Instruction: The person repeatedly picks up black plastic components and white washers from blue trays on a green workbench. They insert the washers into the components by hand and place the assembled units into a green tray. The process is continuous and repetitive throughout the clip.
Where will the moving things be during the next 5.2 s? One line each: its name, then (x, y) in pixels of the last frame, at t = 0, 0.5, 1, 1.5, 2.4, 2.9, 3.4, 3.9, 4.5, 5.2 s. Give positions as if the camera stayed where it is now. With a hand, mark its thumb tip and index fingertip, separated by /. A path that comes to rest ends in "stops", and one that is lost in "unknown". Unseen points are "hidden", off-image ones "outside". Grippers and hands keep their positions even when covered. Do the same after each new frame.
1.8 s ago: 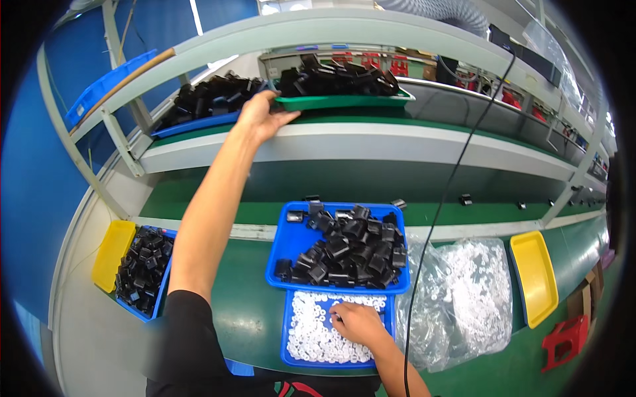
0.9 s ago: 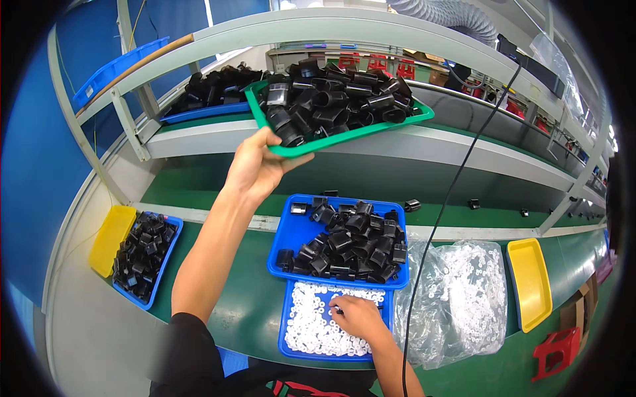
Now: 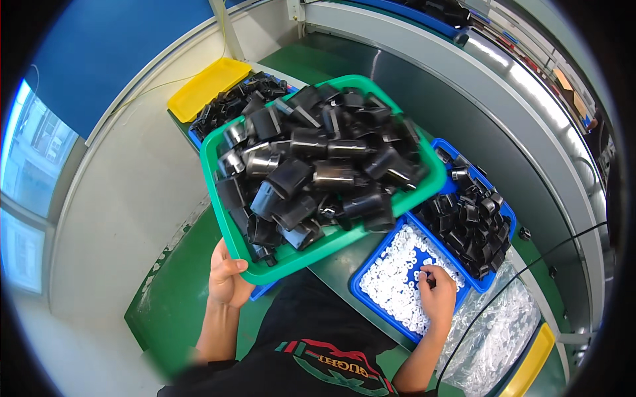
green tray of black plastic parts: (318, 177) (302, 179) (302, 172) (304, 172) (293, 158) (330, 158) stops
thin black rod tool: (430, 281) (430, 282) (431, 282) (429, 285) (424, 284) (416, 283) (432, 293) (453, 305) (444, 288) (456, 262)
black plastic housing: hidden hidden hidden hidden hidden hidden (438, 203) (454, 237) (450, 232) (427, 251)
left hand: (245, 264)/(253, 225) (270, 247)/(268, 224) (283, 234)/(281, 217) (278, 230)/(264, 217) (257, 205)/(248, 199) (389, 210)/(401, 193) (429, 214)/(439, 195) (417, 259)/(455, 222) (418, 265)/(439, 235) (411, 277)/(419, 263)
right hand: (423, 277)/(425, 270) (423, 276)/(425, 270) (423, 276)/(425, 271) (420, 280)/(424, 273) (418, 281)/(421, 274) (412, 278)/(419, 271) (416, 282)/(422, 279) (425, 286)/(440, 273) (409, 270)/(440, 248) (450, 280)/(442, 274)

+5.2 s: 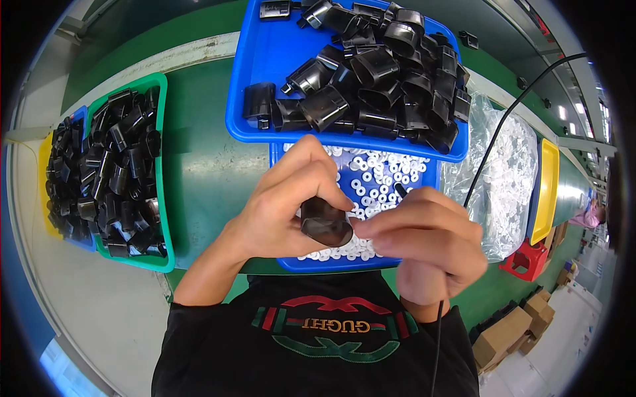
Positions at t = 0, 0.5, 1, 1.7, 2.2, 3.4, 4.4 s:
thin black rod tool: (401, 192) hidden hidden hidden (407, 193) (416, 222) (410, 256)
black plastic housing: (326, 221) (334, 220) (324, 226) (272, 156) outside outside hidden
black plastic housing: (274, 9) (274, 9) (274, 9) (274, 9) (274, 9) (303, 157) (331, 242)
left hand: (343, 220)/(336, 207) (354, 221)/(351, 198) (359, 227)/(346, 204) (258, 190)/(271, 130) (235, 6)/outside (305, 188)/(311, 113) (303, 227)/(353, 218)
right hand: (406, 233)/(382, 239) (388, 293)/(407, 294) (360, 280)/(394, 286) (391, 245)/(387, 245) (337, 186)/(342, 175) (366, 201)/(374, 186) (343, 266)/(343, 215)

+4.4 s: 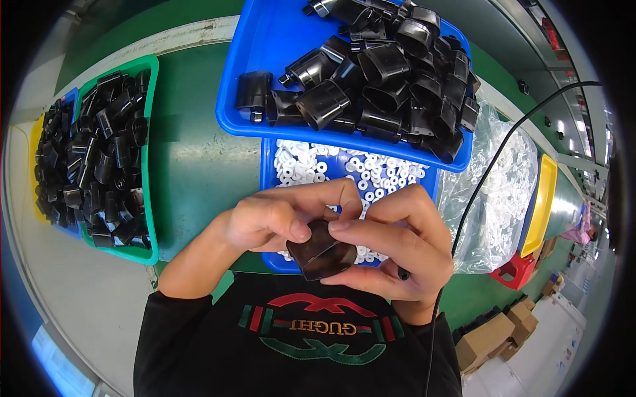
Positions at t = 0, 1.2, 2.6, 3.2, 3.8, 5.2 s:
thin black rod tool: (403, 272) (375, 251) (360, 239) (350, 237) (377, 263) (429, 214)
black plastic housing: (321, 250) (335, 229) (335, 230) (330, 230) (324, 238) (251, 212)
left hand: (293, 233)/(346, 224) (343, 257)/(352, 224) (354, 263)/(356, 227) (351, 256)/(347, 225) (346, 262)/(346, 240) (288, 260)/(270, 199)
right hand: (332, 274)/(336, 226) (452, 328)/(464, 322) (388, 320)/(415, 322) (381, 306)/(410, 308) (443, 333)/(447, 325) (482, 244)/(481, 259)

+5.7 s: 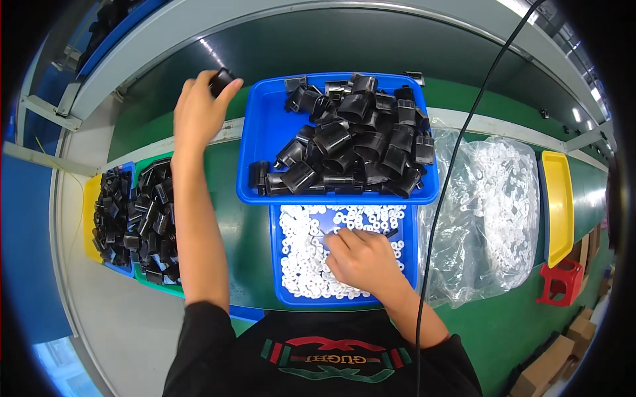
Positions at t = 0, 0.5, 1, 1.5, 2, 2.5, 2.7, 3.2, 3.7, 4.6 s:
thin black rod tool: (390, 233) (392, 231) (395, 230) (394, 230) (395, 229) (397, 232) (391, 232) (375, 232) hidden hidden
black plastic housing: (222, 81) (236, 77) (260, 71) stops
black plastic housing: hidden hidden hidden (299, 188) (308, 190) (319, 189) (309, 200) (261, 207) (301, 238) (303, 245)
left hand: (239, 81)/(217, 79) (264, 65)/(253, 50) (376, 118)/(369, 93) (323, 107)/(321, 93) (312, 208)/(308, 169) (305, 205)/(307, 177) (288, 216)/(294, 185) (265, 229)/(265, 193) (282, 254)/(298, 225) (286, 263)/(306, 228)
right hand: (337, 251)/(334, 244) (332, 244)/(331, 225) (338, 246)/(339, 237) (339, 247)/(336, 234) (338, 242)/(341, 236) (341, 234)/(341, 224) (337, 231)/(338, 218) (322, 243)/(311, 225) (336, 244)/(333, 230) (350, 265)/(332, 255)

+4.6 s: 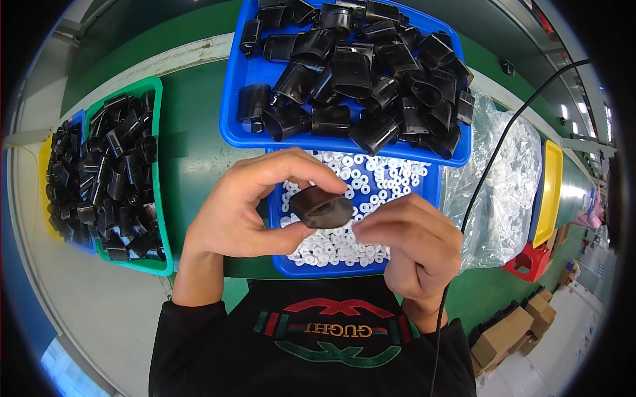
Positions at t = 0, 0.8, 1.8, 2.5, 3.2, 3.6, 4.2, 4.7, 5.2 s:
thin black rod tool: hidden (406, 221) hidden (422, 206) (400, 190) (404, 193) (408, 195) (413, 198) (400, 202)
black plastic housing: (321, 207) (327, 219) (337, 222) (282, 192) outside outside stops
black plastic housing: (351, 72) (351, 72) (351, 72) (351, 72) (351, 72) (351, 72) (329, 166) (334, 215) (338, 237)
left hand: (300, 235)/(332, 187) (306, 239)/(356, 211) (347, 240)/(362, 210) (303, 233)/(305, 166) (229, 1)/outside (309, 58)/(368, 39) (298, 194)/(353, 146) (309, 234)/(355, 186) (306, 230)/(334, 178)
right hand: (384, 237)/(369, 228) (406, 317)/(419, 309) (375, 281)/(403, 295) (408, 287)/(426, 279) (339, 194)/(336, 184) (340, 200)/(339, 192) (361, 216)/(360, 212) (344, 240)/(346, 229) (337, 259)/(360, 224)

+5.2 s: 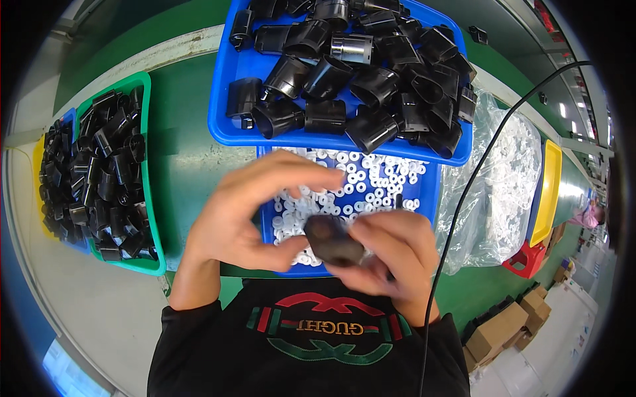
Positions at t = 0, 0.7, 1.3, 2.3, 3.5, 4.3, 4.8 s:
thin black rod tool: (399, 204) (398, 205) (343, 245) hidden (394, 189) stops
black plastic housing: (333, 240) (321, 236) (319, 230) (295, 230) outside outside outside
left hand: (299, 232)/(329, 179) (309, 246)/(349, 197) (327, 241)/(331, 218) (320, 231)/(315, 208) outside (395, 94)/(425, 74) (347, 222)/(379, 187)
right hand: (331, 262)/(356, 228) (328, 246)/(337, 214) (402, 323)/(428, 318) (326, 299)/(353, 290) (327, 192)/(330, 184) (330, 197)/(332, 183) (325, 200)/(331, 183)

